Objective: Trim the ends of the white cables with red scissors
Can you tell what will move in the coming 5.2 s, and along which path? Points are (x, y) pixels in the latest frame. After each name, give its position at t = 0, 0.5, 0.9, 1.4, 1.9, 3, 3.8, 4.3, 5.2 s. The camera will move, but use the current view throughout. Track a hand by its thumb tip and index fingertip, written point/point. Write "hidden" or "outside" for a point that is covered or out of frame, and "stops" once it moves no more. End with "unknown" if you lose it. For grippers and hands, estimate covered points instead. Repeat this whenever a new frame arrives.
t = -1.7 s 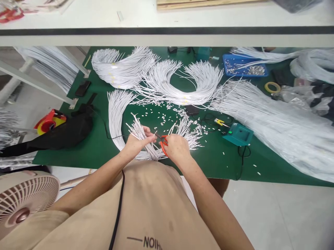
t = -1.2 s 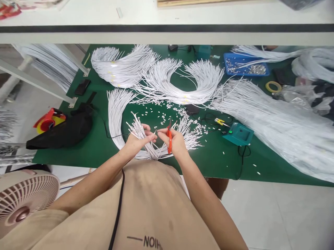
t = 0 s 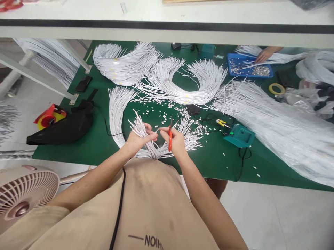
red scissors: (170, 135) (169, 135) (170, 135) (171, 135) (169, 135) (156, 136) (163, 138) (163, 138) (168, 132)
right hand: (162, 133)/(160, 133) (160, 134)/(157, 133) (161, 132)/(157, 133) (160, 133)/(158, 133) (158, 133)/(158, 133) (151, 134)/(149, 134) (158, 136)/(160, 138) (159, 139)/(165, 144) (158, 132)/(156, 132)

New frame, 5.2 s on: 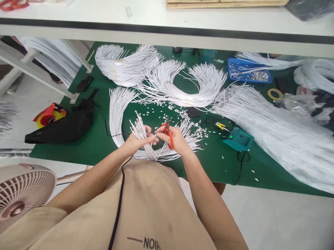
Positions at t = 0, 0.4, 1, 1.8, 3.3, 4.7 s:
red scissors: (169, 133) (167, 136) (171, 131) (167, 147) (164, 131) (171, 123)
small bundle of white cables: (145, 138) (145, 138) (148, 138) (153, 140) (148, 126) (155, 127)
left hand: (155, 137)/(150, 134) (157, 137)/(150, 131) (157, 137)/(154, 130) (159, 132)/(155, 132) (158, 123)/(152, 121) (165, 126)/(158, 123)
right hand: (159, 134)/(157, 134) (158, 132)/(159, 136) (168, 129)/(166, 127) (161, 146)/(160, 147) (164, 129)/(167, 133) (164, 122)/(162, 123)

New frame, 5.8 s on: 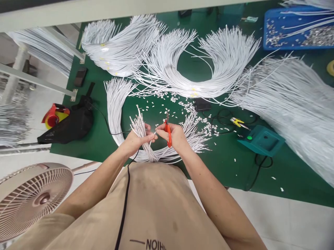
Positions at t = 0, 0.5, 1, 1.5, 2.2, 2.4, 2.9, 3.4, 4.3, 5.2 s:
red scissors: (168, 131) (168, 130) (168, 132) (167, 129) (164, 128) (167, 125) (154, 129) (156, 131) (163, 126) (163, 133)
left hand: (156, 136)/(151, 130) (157, 136)/(152, 130) (156, 135)/(149, 128) (154, 134)/(150, 129) (155, 134)/(147, 128) (153, 136)/(149, 130) (152, 134)/(152, 129) (148, 130)/(147, 128) (154, 130)/(147, 129) (154, 129)/(147, 127)
right hand: (157, 131)/(157, 131) (159, 130)/(157, 130) (160, 130)/(158, 130) (158, 128)/(155, 127) (156, 125)/(155, 126) (160, 122)/(159, 123) (149, 127)/(151, 131) (152, 130)/(154, 132) (154, 125)/(155, 126) (160, 133)/(165, 136)

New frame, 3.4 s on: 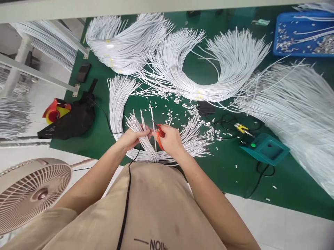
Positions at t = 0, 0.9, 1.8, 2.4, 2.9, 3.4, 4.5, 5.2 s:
red scissors: (159, 134) (167, 130) (165, 137) (172, 128) (170, 129) (174, 125) (164, 131) (163, 133)
left hand: (151, 133)/(149, 130) (157, 134)/(149, 131) (157, 132)/(150, 130) (158, 133)/(152, 132) (158, 133)/(150, 130) (157, 133)/(154, 129) (156, 127)/(155, 122) (156, 126)/(155, 126)
right hand: (155, 133)/(157, 136) (157, 128)/(158, 129) (163, 136)/(167, 139) (163, 127)/(159, 125) (160, 129)/(160, 130) (167, 121)/(166, 122) (161, 130)/(165, 132) (164, 132)/(166, 133)

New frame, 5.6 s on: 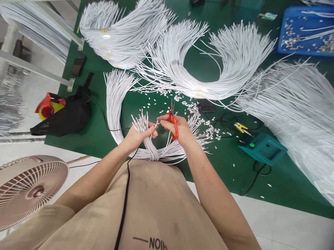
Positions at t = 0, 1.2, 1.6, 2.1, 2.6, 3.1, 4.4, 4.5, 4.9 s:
red scissors: (172, 122) (155, 131) (164, 126) (162, 127) (164, 129) (167, 133) (163, 138) (165, 137) (168, 138)
small bundle of white cables: (146, 135) (144, 134) (144, 134) (146, 134) (144, 134) (145, 135) (146, 142) stops
left hand: (156, 127)/(156, 127) (154, 124)/(153, 125) (155, 124)/(154, 126) (156, 127)/(156, 127) (153, 124)/(152, 123) (154, 126)/(153, 126) (157, 137)/(159, 130) (158, 137)/(159, 129) (156, 134)/(158, 127)
right hand: (162, 121)/(158, 121) (154, 129)/(155, 132) (159, 122)/(158, 122) (158, 128)/(160, 131) (161, 126)/(163, 129) (166, 132)/(169, 135) (160, 137)/(156, 136) (160, 136)/(157, 136) (163, 136)/(163, 135)

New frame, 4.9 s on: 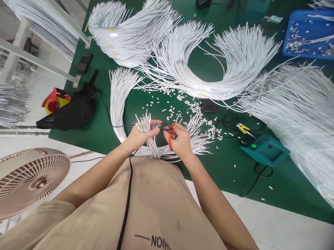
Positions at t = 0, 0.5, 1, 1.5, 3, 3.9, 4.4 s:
red scissors: (171, 135) (168, 135) (171, 135) (171, 133) (162, 135) (173, 129) (169, 138)
left hand: (159, 129)/(161, 123) (160, 130)/(161, 123) (162, 132)/(163, 123) (161, 131)/(161, 123) (156, 123)/(157, 124) (164, 133)/(159, 127) (165, 133)/(157, 128)
right hand: (166, 132)/(166, 132) (168, 134)/(170, 136) (170, 133)/(173, 134) (167, 133)/(171, 135) (158, 132)/(155, 132) (166, 126)/(165, 126) (167, 136)/(170, 139)

